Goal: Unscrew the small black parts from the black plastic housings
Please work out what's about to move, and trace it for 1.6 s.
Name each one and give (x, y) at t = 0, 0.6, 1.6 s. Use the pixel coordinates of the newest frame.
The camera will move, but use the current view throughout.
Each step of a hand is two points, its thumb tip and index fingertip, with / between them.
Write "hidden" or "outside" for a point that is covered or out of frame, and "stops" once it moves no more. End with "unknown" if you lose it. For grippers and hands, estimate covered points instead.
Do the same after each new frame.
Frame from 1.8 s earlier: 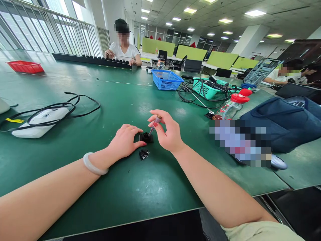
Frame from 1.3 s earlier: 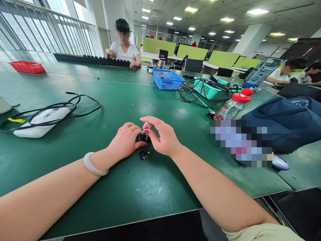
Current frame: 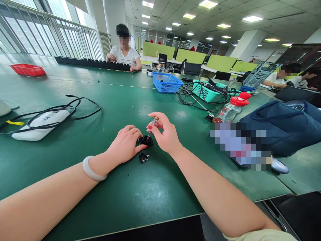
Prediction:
clear-handled screwdriver: (152, 127) (170, 119) (176, 131)
black plastic housing frame: (145, 141) (136, 127) hidden
left hand: (147, 146)/(143, 139) (135, 133)/(130, 125) (149, 155)/(149, 133)
right hand: (149, 125)/(148, 117) (176, 109)/(178, 108) (187, 106)/(176, 121)

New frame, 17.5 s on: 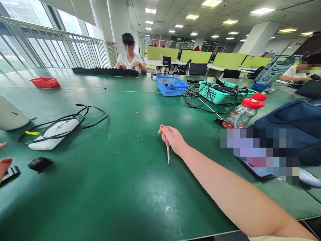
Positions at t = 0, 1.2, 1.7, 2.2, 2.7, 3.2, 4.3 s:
clear-handled screwdriver: (168, 147) (167, 147) (167, 147) (168, 145) (169, 127) (169, 130) (167, 129)
black plastic housing: (40, 164) hidden hidden (87, 160) (150, 147) stops
small black part with metal contacts: (39, 161) hidden hidden (87, 157) (150, 146) stops
right hand: (160, 124)/(160, 133) (160, 124)/(160, 134) (160, 123)/(159, 134) (167, 119)/(161, 130) (171, 122)/(175, 121) (169, 123)/(177, 121) (169, 124)/(174, 114)

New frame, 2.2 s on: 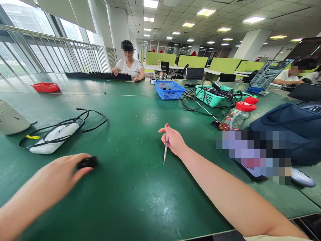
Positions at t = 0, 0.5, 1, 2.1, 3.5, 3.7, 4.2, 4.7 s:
clear-handled screwdriver: (166, 147) (167, 130) (166, 133) (165, 132) (164, 136) stops
black plastic housing: (88, 163) (149, 150) stops
small black part with metal contacts: (87, 161) (147, 147) (145, 149) (146, 148) (146, 148) (147, 149) (147, 148) (152, 202)
left hand: (99, 165)/(100, 157) (151, 152)/(152, 147) (149, 156)/(149, 145) (150, 156)/(151, 149) stops
right hand: (164, 122)/(159, 133) (169, 125)/(173, 124) (167, 126)/(174, 124) (167, 127)/(171, 118) (165, 129)/(169, 125) stops

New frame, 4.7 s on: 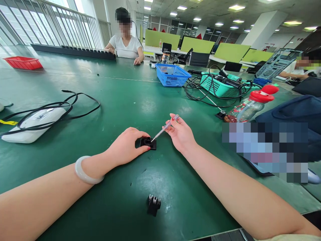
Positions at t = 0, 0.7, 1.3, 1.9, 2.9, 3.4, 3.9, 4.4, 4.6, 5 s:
clear-handled screwdriver: (165, 128) (169, 126) (166, 132) (165, 128) (165, 133) (167, 135) (162, 140) (162, 134) (165, 137) (153, 143)
right hand: (170, 117)/(171, 115) (171, 123)/(174, 111) (167, 133)/(168, 119) (163, 128)/(164, 113) (162, 134)/(163, 120) (162, 136)/(166, 123) (161, 142)/(159, 133) (159, 135)/(159, 124) (162, 138)/(163, 125) (155, 143)/(144, 137)

